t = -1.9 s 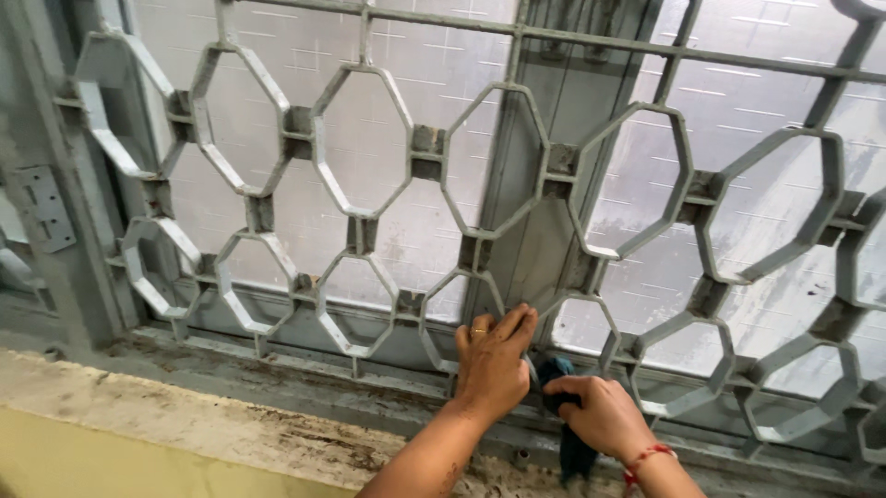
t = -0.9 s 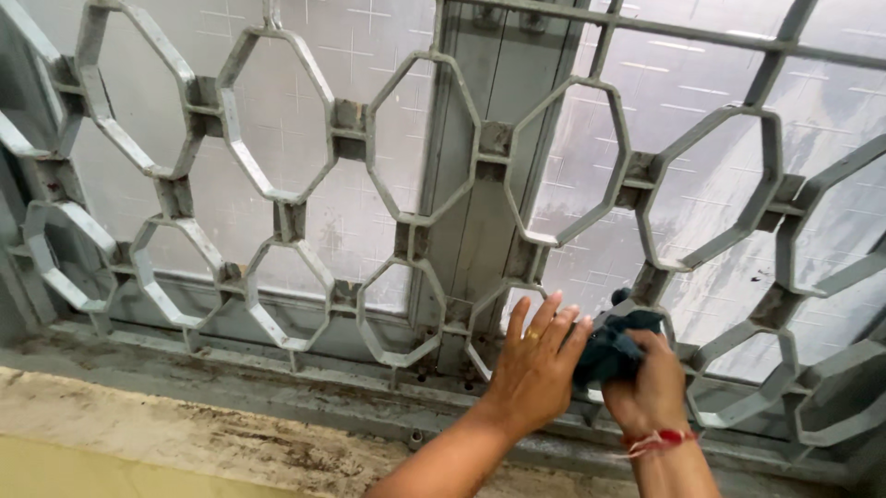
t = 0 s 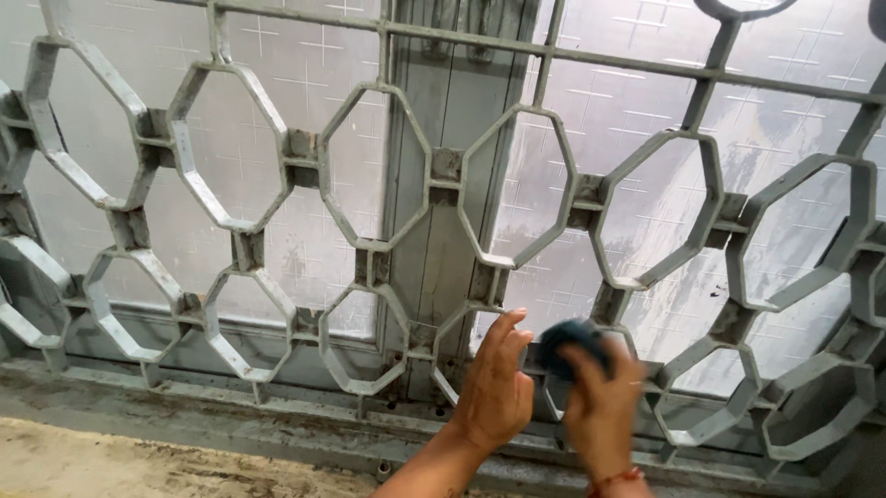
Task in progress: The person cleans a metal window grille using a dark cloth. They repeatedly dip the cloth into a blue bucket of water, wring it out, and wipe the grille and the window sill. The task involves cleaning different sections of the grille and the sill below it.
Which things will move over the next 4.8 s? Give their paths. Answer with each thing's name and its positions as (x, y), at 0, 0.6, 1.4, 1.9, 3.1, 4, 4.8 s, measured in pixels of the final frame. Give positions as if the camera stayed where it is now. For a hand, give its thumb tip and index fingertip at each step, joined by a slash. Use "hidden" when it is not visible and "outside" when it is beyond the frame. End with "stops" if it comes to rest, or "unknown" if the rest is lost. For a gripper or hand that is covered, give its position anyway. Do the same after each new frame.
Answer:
dark teal cloth: (569, 349) (600, 344) (597, 390) (573, 424) (634, 411) (645, 433) (641, 428)
left hand: (517, 371)/(532, 335) (541, 412)/(546, 358) (530, 384)/(551, 357) (526, 388)/(545, 363) (618, 357)/(635, 346) (635, 351)/(627, 354) (636, 346)/(636, 350)
right hand: (583, 385)/(567, 350) (619, 387)/(600, 361) (587, 412)/(582, 401) (585, 405)/(573, 366) (617, 414)/(654, 368) (649, 416)/(642, 386) (647, 397)/(640, 381)

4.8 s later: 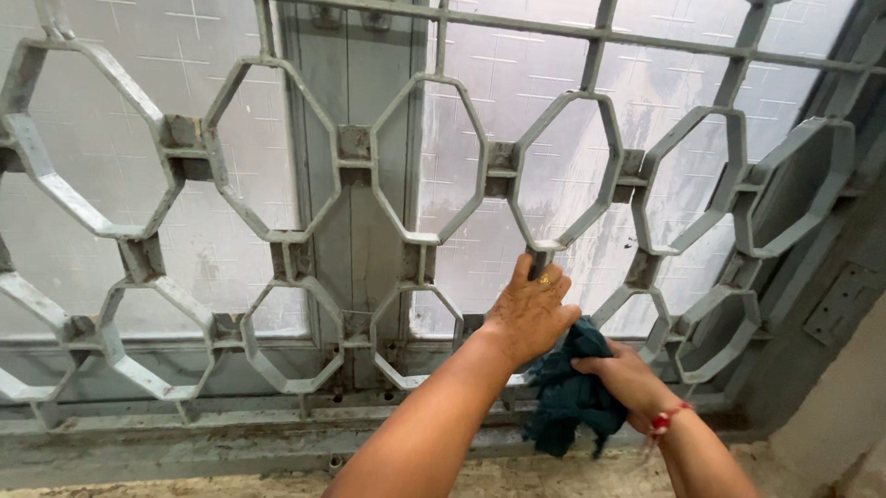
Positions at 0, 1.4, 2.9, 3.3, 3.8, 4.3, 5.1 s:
dark teal cloth: (570, 390) (598, 396) (631, 372) (732, 343) (714, 341) (704, 329) (736, 340)
left hand: (559, 315)/(560, 319) (563, 323)/(568, 316) (602, 340)/(650, 305) (608, 340)/(656, 302) (605, 349)/(657, 307) (631, 355)/(676, 309) (655, 362)/(693, 306)
right hand: (573, 361)/(567, 348) (606, 402)/(614, 375) (645, 353)/(650, 327) (674, 344)/(657, 319) (724, 334)/(746, 314) (703, 330)/(703, 300) (712, 360)/(729, 334)

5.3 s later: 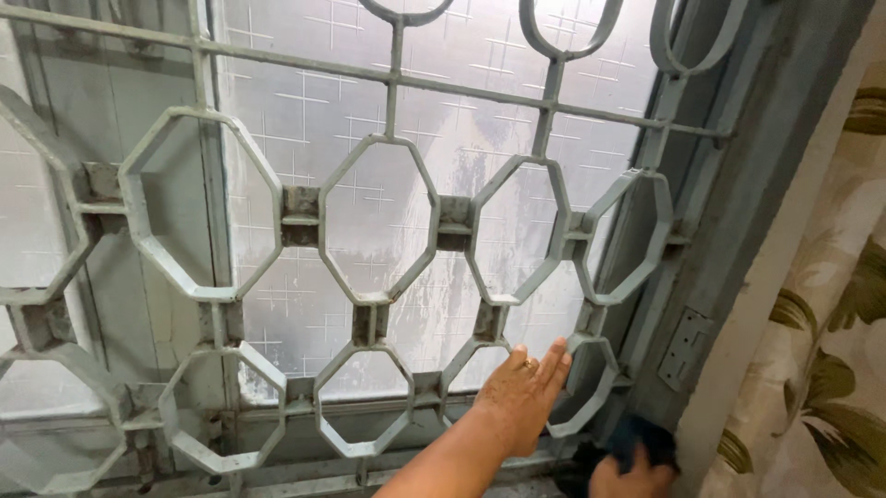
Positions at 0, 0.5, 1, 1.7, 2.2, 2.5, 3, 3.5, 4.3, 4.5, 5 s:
dark teal cloth: (634, 445) (639, 389) (621, 448) (654, 407) (551, 464) (534, 429) (598, 417) (562, 478) (626, 466) (666, 373) (645, 393)
left hand: (528, 422)/(563, 355) (537, 422)/(573, 356) (539, 422)/(574, 356) (546, 399)/(578, 354) (509, 427)/(548, 368) (516, 410)/(553, 365) (504, 439)/(552, 372) (504, 454)/(547, 378) (547, 469)/(548, 442) (548, 455)/(565, 408) (538, 471)/(566, 421)
right hand: (612, 444)/(632, 424) (637, 419)/(642, 375) (633, 411)/(627, 410) (600, 415)/(603, 407) (556, 418)/(553, 396) (528, 427)/(566, 385) (590, 430)/(613, 389) (577, 459)/(573, 425) (631, 442)/(655, 433) (640, 396)/(651, 364) (616, 424)/(629, 391)

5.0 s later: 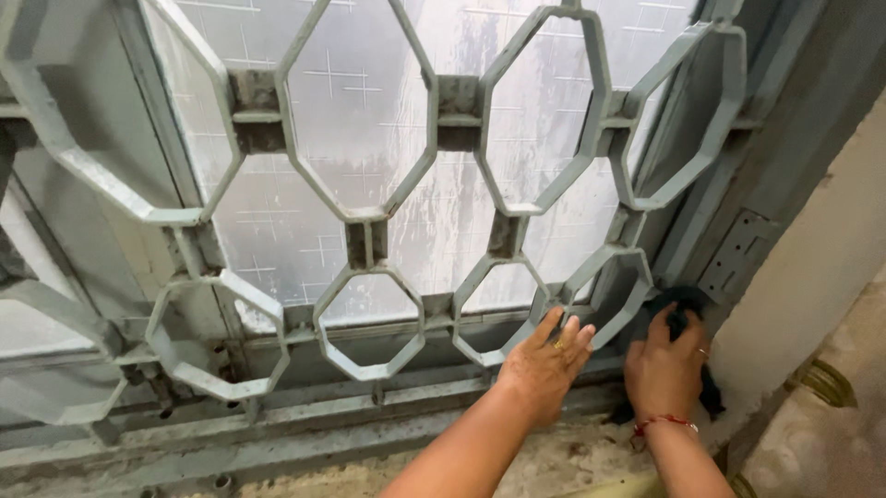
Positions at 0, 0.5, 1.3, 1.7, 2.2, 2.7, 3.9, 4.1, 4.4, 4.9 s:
dark teal cloth: (678, 315) (604, 377) (599, 392) (607, 426) (626, 440) (604, 440) (562, 410) (529, 428) (563, 383) (543, 443)
left hand: (556, 397)/(588, 346) (530, 416)/(530, 386) (531, 439)/(505, 420) (539, 451)/(508, 428) (545, 452)/(515, 426) (531, 447)/(513, 424) (490, 403)/(503, 368) stops
right hand: (642, 347)/(660, 313) (610, 355)/(626, 342) (602, 385)/(596, 372) (607, 402)/(591, 382) (621, 397)/(599, 371) (614, 415)/(598, 389) (559, 407)/(541, 391) (523, 421)/(500, 403) (560, 404)/(559, 399) (534, 405)/(514, 387)

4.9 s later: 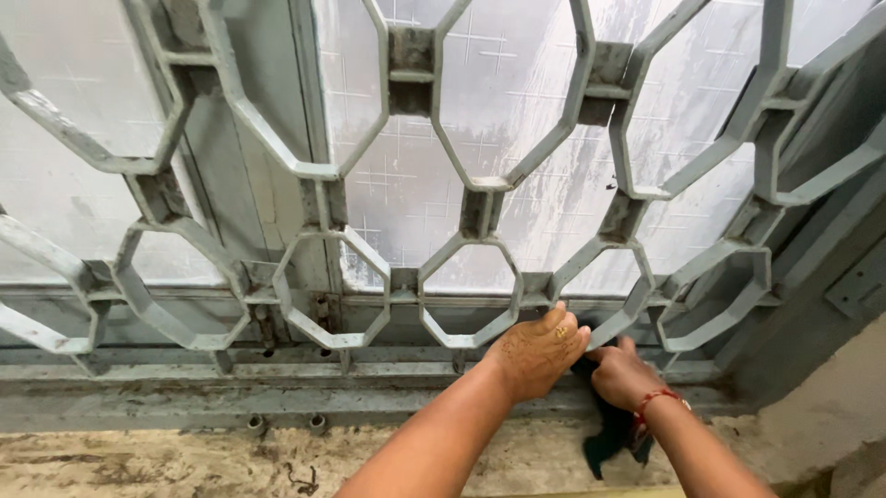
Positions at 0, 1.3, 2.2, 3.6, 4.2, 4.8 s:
dark teal cloth: (606, 408) (547, 371) (534, 370) (527, 432) (616, 417) (588, 426)
left hand: (563, 359)/(586, 327) (472, 348)/(509, 328) (474, 347)/(510, 318) (464, 348)/(510, 320) (457, 356)/(502, 315) (442, 361)/(462, 338)
right hand: (602, 371)/(582, 350) (523, 360)/(535, 362) (536, 372)/(530, 353) (530, 370)/(543, 361) (604, 370)/(597, 362) (562, 385)/(571, 367)

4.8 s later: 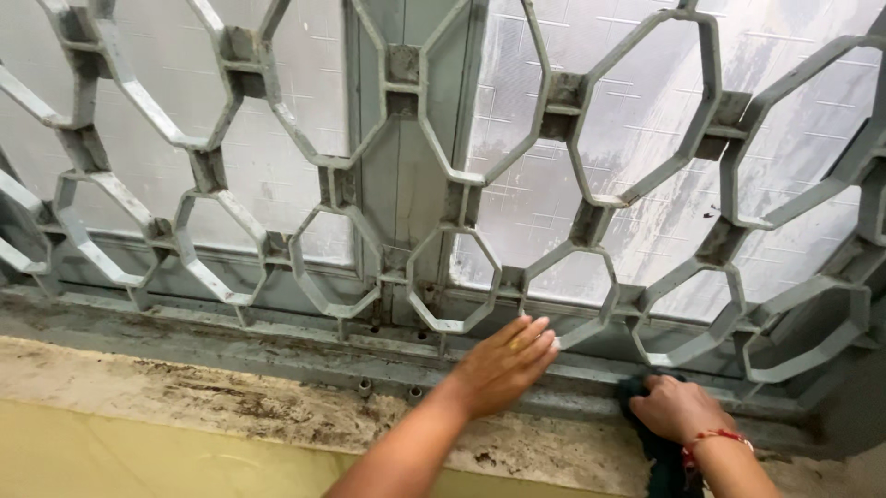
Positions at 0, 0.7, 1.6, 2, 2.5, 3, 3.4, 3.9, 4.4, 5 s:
dark teal cloth: (662, 443) (605, 413) (592, 414) (575, 383) (565, 370) (582, 365) (556, 367) (542, 358) (530, 354) (476, 346)
left hand: (535, 358)/(557, 339) (539, 371)/(554, 351) (542, 360)/(554, 348) (520, 368)/(522, 369) (501, 385)/(499, 382) (433, 385)/(433, 377) (441, 361)/(457, 348) (442, 355)/(449, 345) (428, 356)/(445, 349) (375, 366)/(372, 359)
right hand: (638, 400)/(646, 385) (583, 376)/(581, 358) (571, 371)/(566, 334) (591, 388)/(585, 360) (572, 381)/(578, 364) (516, 367)/(509, 355) (477, 359)/(488, 349) (479, 351)/(486, 339) (517, 364)/(524, 354) (420, 390)/(415, 368)

